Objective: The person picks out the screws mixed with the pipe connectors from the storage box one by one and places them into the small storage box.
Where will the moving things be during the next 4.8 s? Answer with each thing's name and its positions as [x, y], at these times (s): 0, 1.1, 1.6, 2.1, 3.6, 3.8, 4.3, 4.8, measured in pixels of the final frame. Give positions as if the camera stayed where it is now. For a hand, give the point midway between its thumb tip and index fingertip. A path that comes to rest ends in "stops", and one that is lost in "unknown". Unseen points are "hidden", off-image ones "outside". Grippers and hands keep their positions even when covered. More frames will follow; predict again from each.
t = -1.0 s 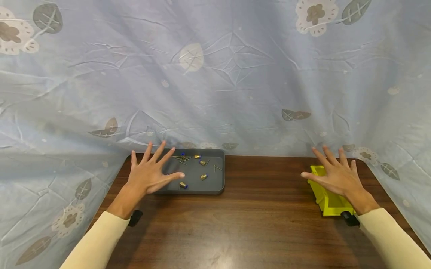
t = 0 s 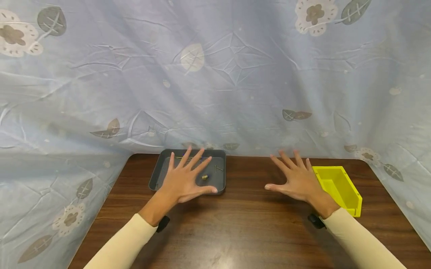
gray rectangular tray: [189, 172] [189, 172] [189, 172] [189, 172] [190, 172] [191, 172] [195, 174] [200, 177]
right hand: [260, 168] [226, 162] [223, 169] [224, 172] [218, 171] [218, 172] [222, 173] [230, 176]

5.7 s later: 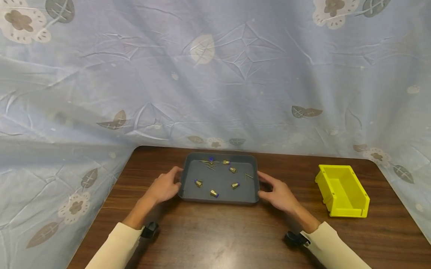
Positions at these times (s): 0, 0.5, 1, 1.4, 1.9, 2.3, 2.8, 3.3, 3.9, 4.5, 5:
gray rectangular tray: [220, 179] [227, 183] [236, 187] [244, 192] [253, 200] [256, 203] stops
left hand: [177, 175] [184, 179] [191, 184] [198, 189] [204, 197] [207, 201] [208, 192] [210, 183] stops
right hand: [250, 180] [258, 184] [267, 189] [275, 193] [284, 200] [288, 204] [287, 192] [277, 185] [275, 189] [273, 193] [271, 194]

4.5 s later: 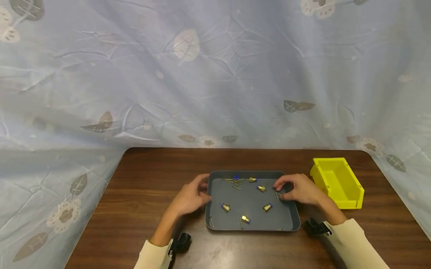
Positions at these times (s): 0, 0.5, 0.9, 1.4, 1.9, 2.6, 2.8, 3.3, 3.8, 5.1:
thin brass screw: [277, 197] [277, 197] [277, 197] [275, 197] [276, 191] [282, 183] [285, 181] [288, 181] [297, 178] [335, 168]
right hand: [268, 189] [266, 190] [267, 193] [269, 192] [269, 187] [275, 179] [279, 178] [283, 177] [291, 175] [328, 169]

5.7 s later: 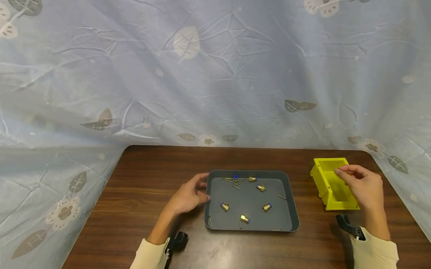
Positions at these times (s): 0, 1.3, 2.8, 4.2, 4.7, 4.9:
right hand: [326, 168] [322, 165] [292, 168] [273, 186] stops

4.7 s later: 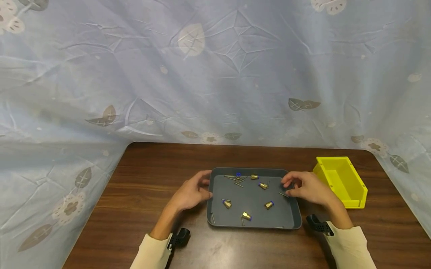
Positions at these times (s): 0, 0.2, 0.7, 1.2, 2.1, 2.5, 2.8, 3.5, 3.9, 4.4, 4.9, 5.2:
thin brass screw: [284, 194] [284, 194] [284, 194] [283, 196] [285, 185] [285, 180] [287, 177] [308, 172] [323, 168] [333, 169] [333, 169] hidden
right hand: [275, 186] [274, 187] [275, 193] [275, 193] [277, 184] [278, 179] [280, 178] [298, 172] [314, 168] [324, 166] stops

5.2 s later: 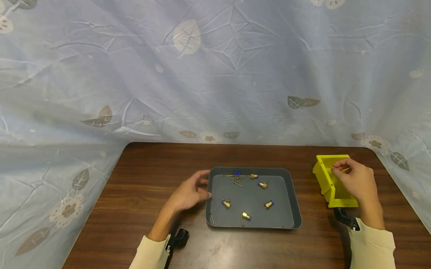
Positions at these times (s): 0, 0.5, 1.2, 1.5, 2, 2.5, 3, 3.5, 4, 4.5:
right hand: [323, 167] [319, 168] [319, 168] [319, 168] [320, 167] [320, 167] [321, 163] [312, 161] [295, 165] [277, 170]

